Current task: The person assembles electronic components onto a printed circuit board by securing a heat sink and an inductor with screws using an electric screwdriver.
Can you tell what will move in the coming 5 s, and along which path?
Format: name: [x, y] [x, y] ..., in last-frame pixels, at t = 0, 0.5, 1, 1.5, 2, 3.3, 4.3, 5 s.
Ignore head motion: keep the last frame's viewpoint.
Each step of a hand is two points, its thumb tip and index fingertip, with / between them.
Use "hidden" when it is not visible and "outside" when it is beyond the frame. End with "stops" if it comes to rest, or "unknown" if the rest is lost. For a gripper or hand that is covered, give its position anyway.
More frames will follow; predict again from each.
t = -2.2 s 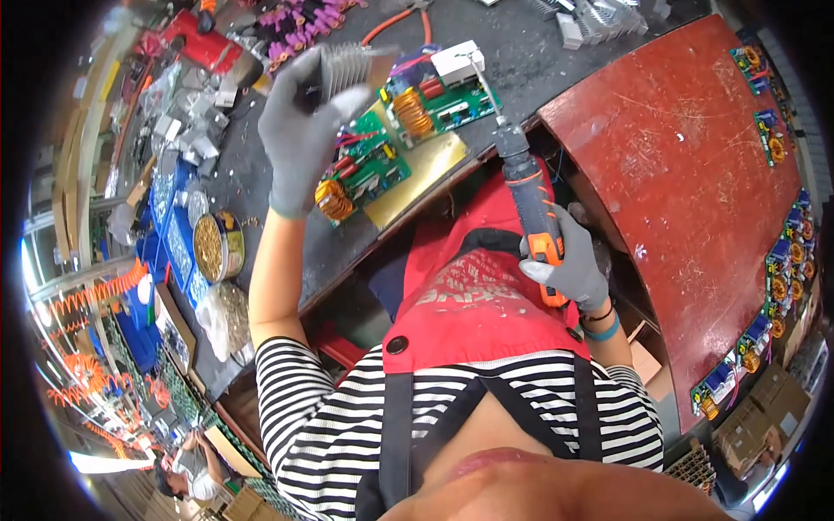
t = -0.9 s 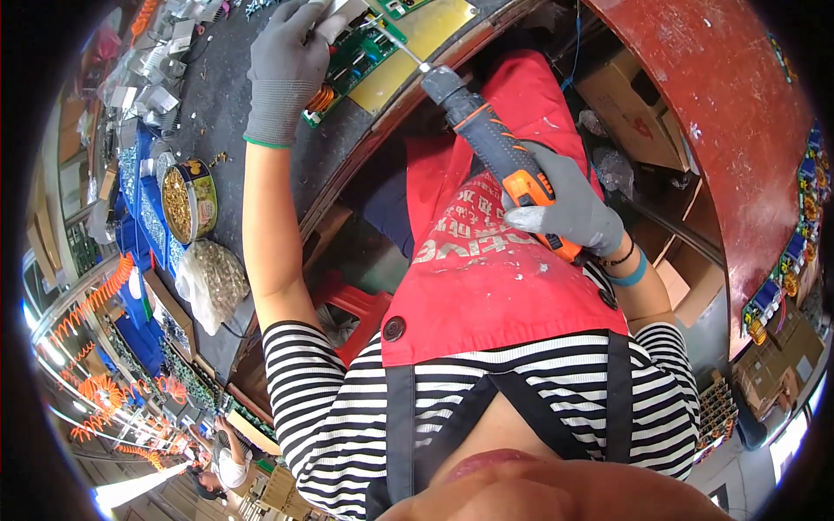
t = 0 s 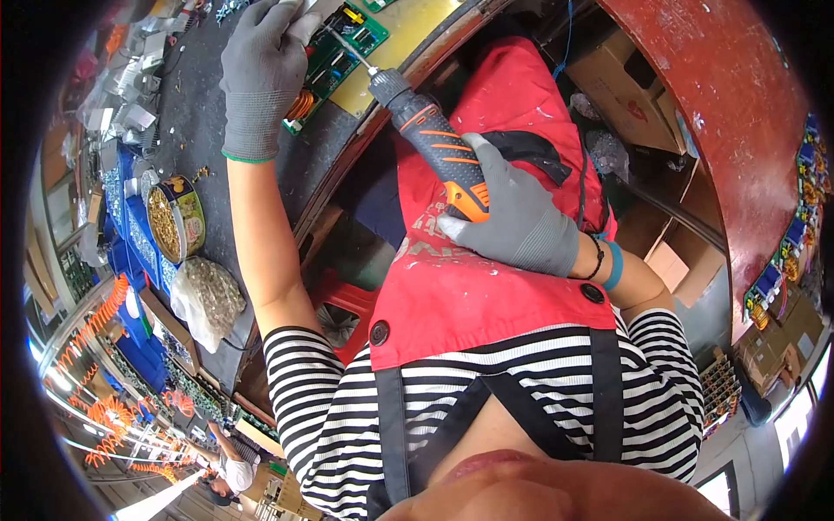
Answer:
orange and gray electric screwdriver: [443, 150] [439, 149] [447, 148] [450, 139] [454, 145] [465, 139] [457, 138] [470, 119]
left hand: [316, 8]/outside [322, 11]/outside [312, 26]/outside [315, 22]/outside [316, 27]/outside [317, 15]/outside [304, 24]/outside [310, 16]/outside
right hand: [450, 220]/[473, 137] [448, 222]/[472, 133] [454, 226]/[463, 142] [470, 204]/[477, 125] [474, 213]/[476, 128] [480, 207]/[478, 129] [491, 208]/[463, 156] [534, 158]/[447, 146]

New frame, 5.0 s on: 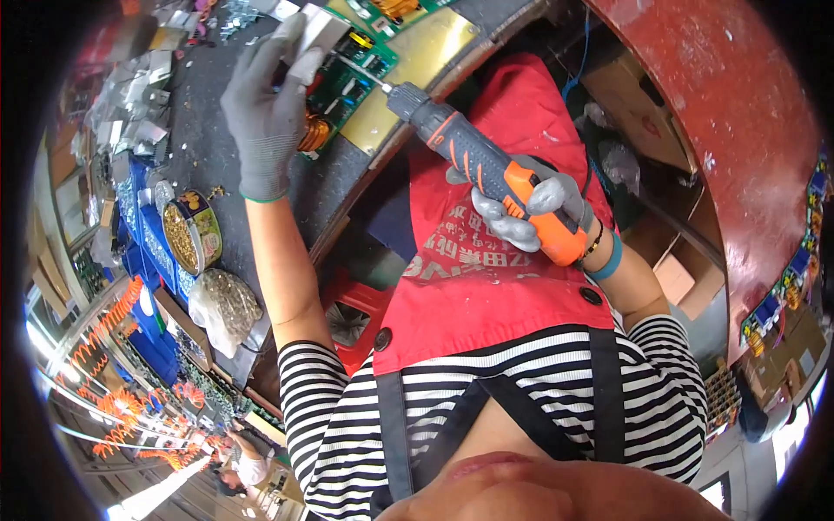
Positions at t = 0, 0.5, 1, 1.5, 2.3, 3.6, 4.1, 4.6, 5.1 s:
orange and gray electric screwdriver: [478, 163] [503, 172] [496, 171] [487, 176] [481, 196] [492, 143] [501, 158] [516, 163] [524, 164]
aluminum heat sink: [319, 31] [304, 43] stops
aluminum heat sink: hidden hidden hidden hidden hidden hidden [198, 152] [223, 176] [237, 168]
small silver screw: hidden hidden hidden [269, 42] [264, 150] [338, 45] [328, 51] [340, 44] [357, 24]
left hand: [318, 51]/[300, 17] [202, 75]/[199, 70] [256, 47]/[254, 47] [255, 52]/[256, 36] [245, 157]/[253, 137] [160, 97]/[139, 124] [198, 154]/[191, 152] [227, 183]/[212, 178] [233, 165]/[204, 162]
right hand: [537, 207]/[455, 184] [540, 238]/[501, 162] [535, 239]/[497, 160] [526, 244]/[484, 169] [534, 269]/[477, 185] [525, 214]/[499, 156] [533, 232]/[504, 166] [542, 235]/[512, 161] [550, 247]/[522, 163]

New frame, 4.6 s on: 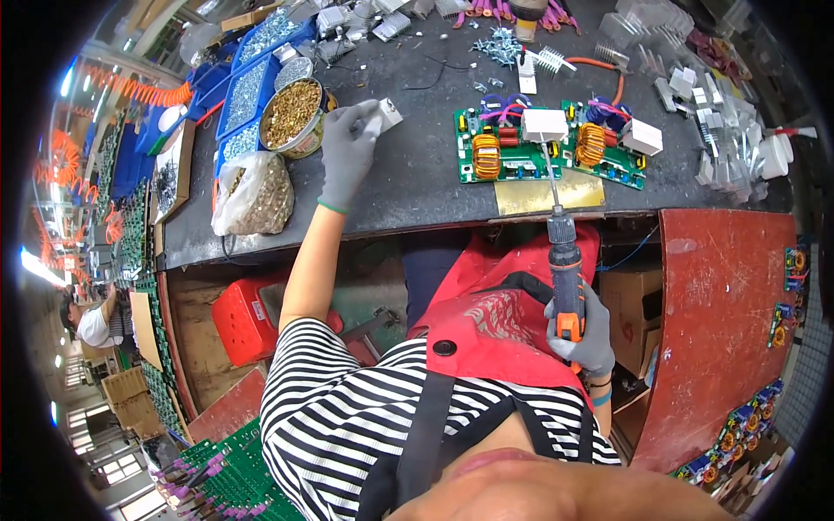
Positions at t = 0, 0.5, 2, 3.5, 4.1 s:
orange and gray electric screwdriver: [567, 284] [570, 288] [562, 299] [550, 301] [529, 293]
aluminum heat sink: [383, 116] [404, 124] [518, 148] [513, 142] [521, 141]
small silver screw: [541, 138] [559, 138] [570, 153] [550, 160] [523, 162]
left hand: [383, 123]/[372, 107] [406, 119]/[390, 93] [513, 155]/[524, 126] [519, 160]/[519, 125] [514, 144]/[523, 121]
right hand: [551, 336]/[564, 282] [551, 347]/[568, 287] [546, 356]/[566, 292] [539, 354]/[552, 293] [519, 346]/[528, 290]

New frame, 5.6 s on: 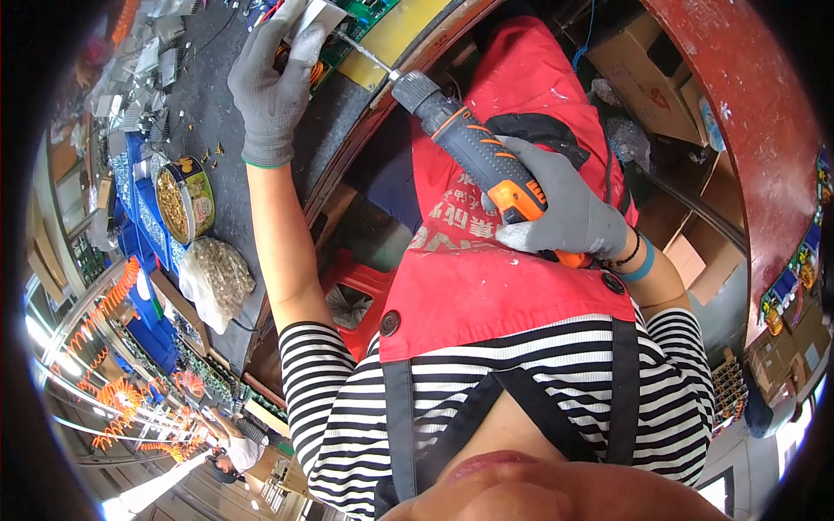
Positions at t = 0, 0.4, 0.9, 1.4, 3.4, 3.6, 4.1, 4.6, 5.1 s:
orange and gray electric screwdriver: [478, 152] [475, 155] [478, 152] [476, 152] [531, 101] [531, 99] [544, 97] [538, 96] [612, 87]
aluminum heat sink: [317, 21] [305, 29] [316, 25] [314, 26] [280, 12] stops
aluminum heat sink: hidden hidden hidden hidden [155, 59] [146, 73] [140, 100] [149, 115] outside
left hand: [312, 31]/[297, 3] [332, 42]/[293, 17] [333, 41]/[294, 5] [330, 41]/[290, 8] [176, 50]/[171, 43] [176, 65]/[167, 55] [151, 104]/[132, 101] [165, 132]/[133, 119] outside
right hand: [504, 237]/[482, 155] [506, 237]/[479, 158] [509, 238]/[480, 157] [508, 234]/[484, 154] [574, 173]/[527, 110] [577, 175]/[531, 111] [582, 179]/[539, 118] [582, 176]/[533, 112] [640, 173]/[593, 90]

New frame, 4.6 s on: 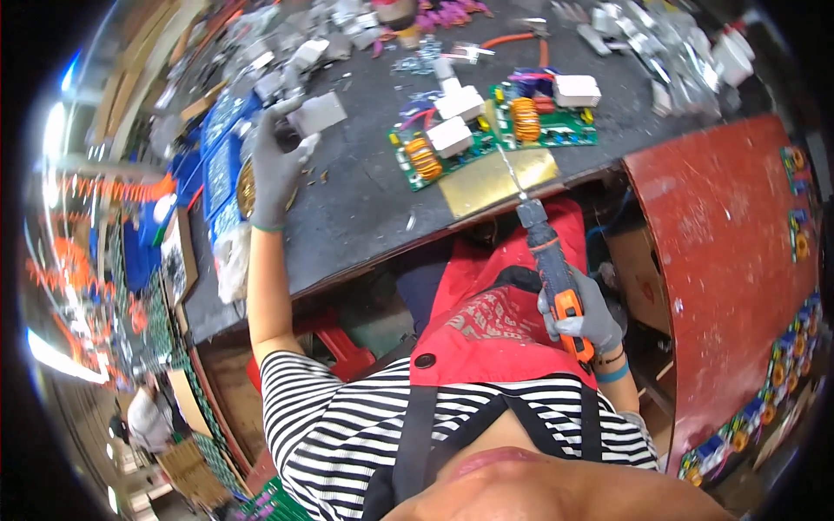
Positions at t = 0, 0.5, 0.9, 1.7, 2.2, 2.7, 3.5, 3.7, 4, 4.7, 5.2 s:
orange and gray electric screwdriver: [553, 268] [600, 277] [617, 272] [584, 277] [554, 270] [543, 288] [570, 297] [571, 288] [592, 268] [590, 275] [589, 274]
aluminum heat sink: [317, 113] [557, 105] [556, 119] [558, 114] [558, 114] [558, 114] [558, 114] [558, 114] [553, 113] stops
small silver screw: hidden hidden hidden hidden [377, 72] [443, 159] [501, 155] [524, 150] [583, 130] [589, 144] [586, 145]
left hand: [317, 136]/[302, 102] [542, 123]/[561, 114] [556, 126]/[565, 101] [396, 72]/[389, 66] [379, 75]/[374, 69] [423, 146]/[435, 134] [490, 149]/[505, 144] [516, 140]/[524, 137] [552, 125]/[554, 85] [549, 122]/[557, 95] [545, 130]/[555, 96]
right hand: [558, 325]/[545, 277] [594, 334]/[588, 275] [608, 327]/[604, 272] [582, 337]/[574, 275] [559, 331]/[546, 276] [560, 353]/[536, 282] [580, 360]/[564, 291] [568, 348]/[576, 279] [577, 326]/[587, 272] [575, 327]/[588, 272] unknown

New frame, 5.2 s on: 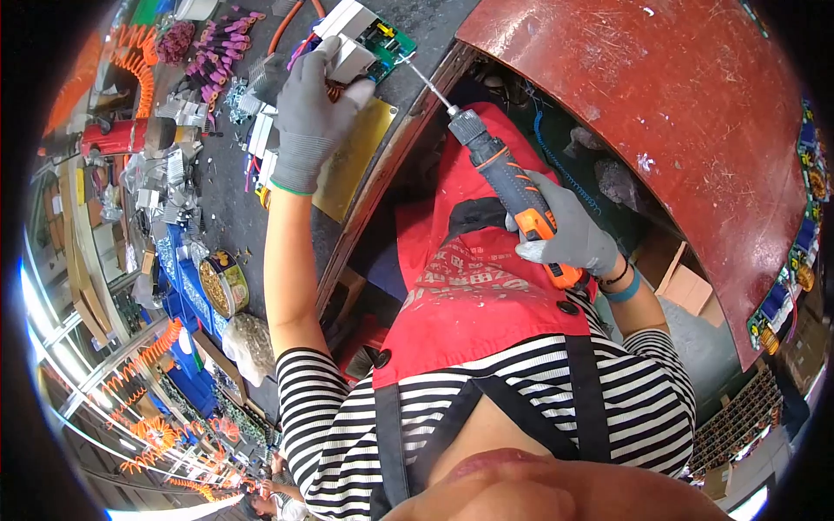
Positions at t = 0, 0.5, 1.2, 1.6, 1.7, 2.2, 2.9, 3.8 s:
orange and gray electric screwdriver: [512, 183] [510, 183] [487, 188] [477, 178] [476, 177] [472, 182] [477, 177] [483, 176]
small silver screw: [409, 56] [408, 58] [374, 76] [368, 74] [369, 73] hidden hidden hidden
left hand: [359, 77]/[337, 43] [369, 70]/[338, 46] [351, 65]/[338, 43] [351, 63]/[339, 43] [350, 63]/[340, 43] [370, 80]/[336, 43] stops

